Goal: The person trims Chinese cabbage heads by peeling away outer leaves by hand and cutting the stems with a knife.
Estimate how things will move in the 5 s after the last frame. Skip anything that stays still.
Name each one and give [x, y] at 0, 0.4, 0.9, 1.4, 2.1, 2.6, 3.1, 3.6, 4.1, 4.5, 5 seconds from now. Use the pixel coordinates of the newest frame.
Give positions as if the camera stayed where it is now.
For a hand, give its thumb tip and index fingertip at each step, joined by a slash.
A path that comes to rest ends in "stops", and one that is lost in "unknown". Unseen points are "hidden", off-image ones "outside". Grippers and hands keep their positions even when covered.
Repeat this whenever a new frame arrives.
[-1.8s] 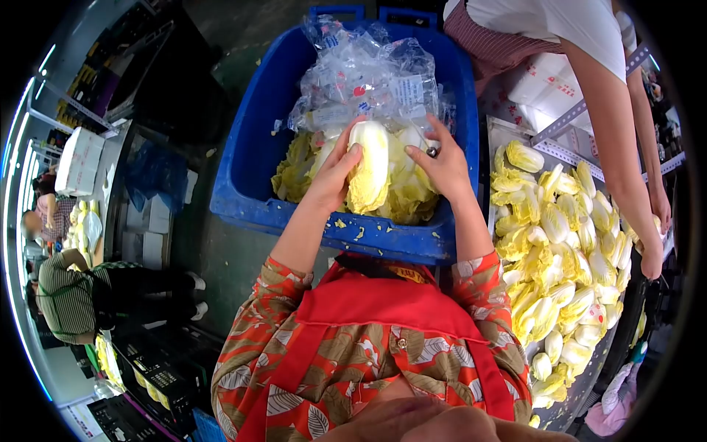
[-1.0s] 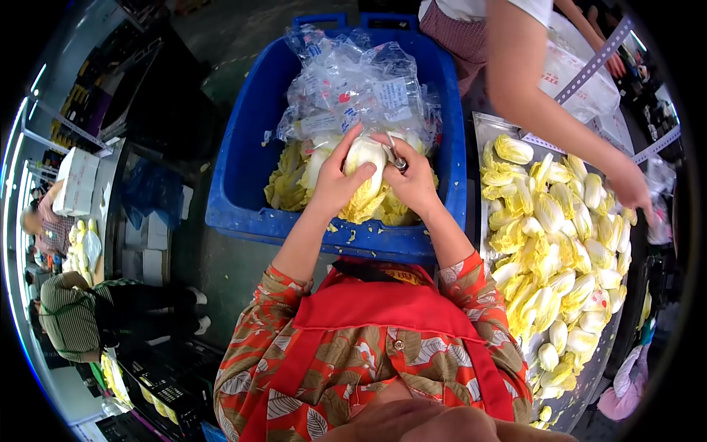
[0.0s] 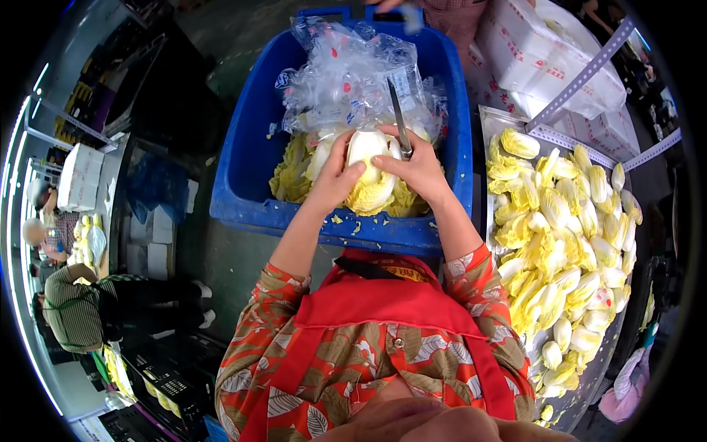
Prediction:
small Chinese cabbage head: [369, 170] [364, 172] [331, 149] [352, 159] [342, 167] [360, 162] [350, 155] [354, 157] [357, 162] [358, 169] [362, 169]
small steel knife: [399, 119] [401, 148] [402, 121] [382, 156] [416, 147] [386, 143] [380, 151] [379, 151] [375, 146] [386, 149] [393, 127]
left hand: [369, 167]/[356, 128] [367, 164]/[362, 132] [303, 133]/[320, 122] [362, 158]/[347, 129] [325, 146]/[356, 135] [367, 165]/[356, 126] [351, 146]/[340, 121] [350, 153]/[340, 121] [361, 161]/[343, 124] [359, 159]/[350, 136] [337, 141]/[359, 137]
right hand: [377, 159]/[381, 130] [382, 162]/[376, 133] [389, 141]/[399, 117] [373, 170]/[370, 136] [401, 149]/[408, 121] [371, 167]/[378, 130] [362, 185]/[372, 132] [370, 184]/[372, 142] [383, 175]/[381, 134] [371, 175]/[377, 136] [364, 162]/[372, 144]

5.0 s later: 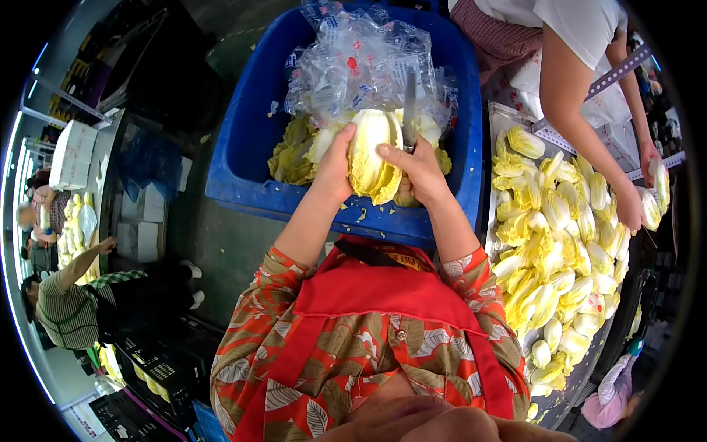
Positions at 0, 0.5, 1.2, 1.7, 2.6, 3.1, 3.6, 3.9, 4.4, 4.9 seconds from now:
small Chinese cabbage head: [373, 155] [382, 150] [355, 151] [367, 138] [347, 159] [387, 180] [448, 225] [497, 285] [497, 339] [439, 307]
small steel knife: [410, 114] [415, 119] [426, 136] [417, 118] [410, 125] [526, 234] [545, 303] [534, 320] [510, 315] [497, 205]
left hand: [349, 124]/[372, 121] [378, 138]/[374, 118] [356, 136]/[368, 119] [356, 121]/[352, 106] [338, 136]/[372, 129] [401, 174]/[403, 154] [472, 221]/[471, 211] [511, 290]/[515, 277] [513, 334]/[510, 336] [435, 322]/[451, 315]
right hand: [379, 148]/[385, 130] [394, 158]/[395, 125] [404, 151]/[406, 126] [378, 156]/[383, 130] [411, 151]/[411, 125] [513, 241]/[530, 219] [530, 302]/[546, 303] [519, 317]/[520, 312] [516, 322]/[522, 312] [498, 234]/[497, 224]

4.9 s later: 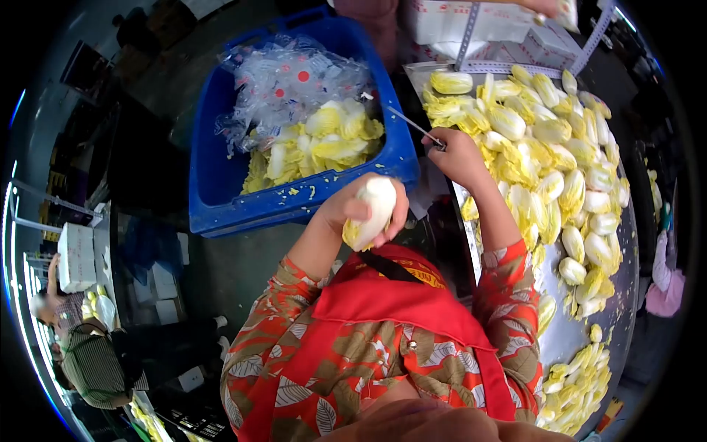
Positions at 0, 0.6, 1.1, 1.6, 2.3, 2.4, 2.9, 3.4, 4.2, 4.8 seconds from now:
small Chinese cabbage head: [370, 212] [471, 203] [549, 352] hidden hidden hidden hidden hidden hidden hidden
large Chinese cabbage head: [545, 314] [545, 314] [545, 314] [545, 314] [548, 291] [548, 283] [478, 187] [251, 176] [288, 148] [287, 133]
small steel knife: [418, 127] [484, 229] [534, 360] [561, 329] [571, 310] [565, 305] [518, 202] [346, 98] [302, 133] [312, 116]
left hand: [365, 221]/[397, 223] [472, 172]/[479, 171] [525, 260]/[525, 262] [536, 300]/[533, 294] [545, 296]/[554, 271] [549, 295]/[557, 262] [478, 218]/[462, 161] [227, 182]/[269, 147] [300, 152]/[273, 127] [296, 137]/[258, 112]
right hand: [433, 151]/[429, 144] [460, 222]/[486, 192] [553, 358]/[546, 355] [550, 329]/[548, 327] [553, 309]/[561, 297] [550, 298]/[562, 289] [497, 208]/[506, 172] [344, 119]/[338, 75] [309, 149]/[297, 118] [310, 129]/[294, 100]

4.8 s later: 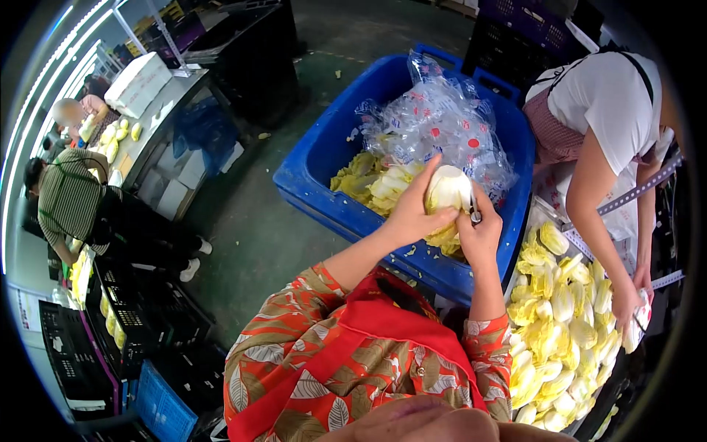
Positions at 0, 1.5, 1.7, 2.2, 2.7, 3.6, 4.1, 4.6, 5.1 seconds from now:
large Chinese cabbage head: [447, 201] [432, 203] [428, 213] [414, 193] [430, 199] [431, 187] [428, 205] [386, 200] [430, 184]
small steel knife: [474, 206] [468, 168] [459, 172] [471, 174] [462, 174] [490, 175] [463, 174] [488, 184] [464, 207]
left hand: [451, 211]/[439, 160] [431, 183]/[437, 173] [436, 195]/[442, 181] [402, 166]/[427, 165] [441, 204]/[428, 162] [418, 169]/[428, 159] [426, 179]/[433, 173] [379, 171]/[410, 179] [425, 186]/[425, 169]
right hand: [463, 213]/[472, 179] [443, 196]/[448, 173] [445, 207]/[444, 190] [444, 204]/[448, 186] [448, 206]/[450, 184] [457, 205]/[468, 179] [458, 205]/[459, 179] [489, 213]/[486, 198] [441, 204]/[453, 183]

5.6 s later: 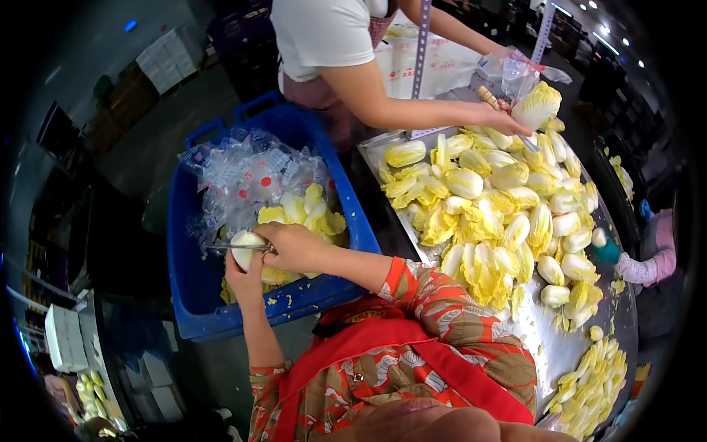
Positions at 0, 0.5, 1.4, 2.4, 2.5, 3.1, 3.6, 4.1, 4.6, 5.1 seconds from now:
large Chinese cabbage head: [247, 251] [237, 275] [253, 257] [253, 257] [258, 256] [264, 260] [257, 252] [244, 269] [256, 264] [257, 263]
small steel knife: [243, 246] [285, 216] [252, 229] [264, 224] [273, 236] [263, 229] [269, 232] [264, 214] [251, 258] [254, 259]
left hand: [258, 251]/[242, 238] [206, 270]/[230, 238] [237, 253]/[234, 233] [243, 252]/[241, 238] [245, 252]/[245, 238] [250, 258]/[250, 239] [255, 245]/[252, 232] [251, 267]/[247, 245] [270, 266]/[256, 245] [270, 265]/[260, 251]
right hand: [267, 257]/[260, 237] [287, 230]/[276, 208] [257, 261]/[253, 234] [277, 260]/[264, 236] [277, 252]/[262, 228] [271, 256]/[261, 230] [272, 245]/[256, 224] [276, 220]/[267, 209] [272, 244]/[265, 239] [272, 246]/[265, 240]

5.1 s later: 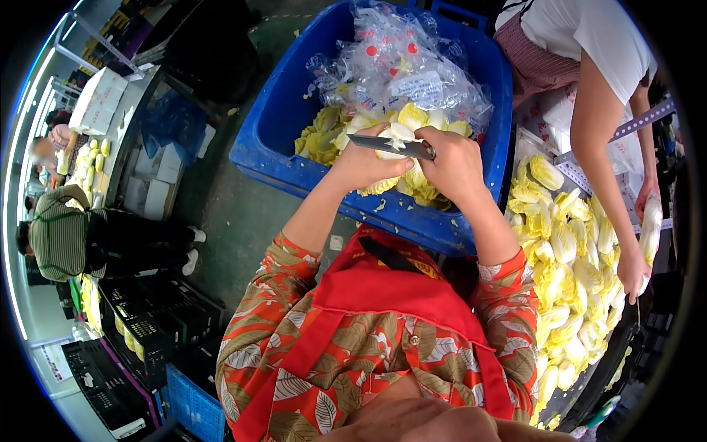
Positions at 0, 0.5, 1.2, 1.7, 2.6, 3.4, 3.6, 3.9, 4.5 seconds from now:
large Chinese cabbage head: [392, 152] [386, 147] [387, 139] [390, 138] [372, 135] [393, 130] [399, 133] [418, 156] [441, 170]
small steel knife: [392, 146] [425, 132] [394, 139] [393, 135] [415, 129] [422, 164] [427, 145] [444, 156] [456, 159]
left hand: [406, 166]/[404, 143] [403, 167]/[393, 140] [400, 153]/[382, 123] [402, 148]/[387, 123] [352, 104]/[382, 101] [362, 103]/[385, 100] [396, 122]/[396, 103] [422, 147]/[424, 125] [447, 153]/[447, 136]
right hand: [423, 151]/[420, 139] [455, 151]/[455, 149] [419, 146]/[421, 143] [419, 149]/[420, 145] [397, 165]/[395, 142] [402, 170]/[414, 124] [408, 171]/[421, 134] [431, 182]/[437, 155] [455, 186]/[460, 148]

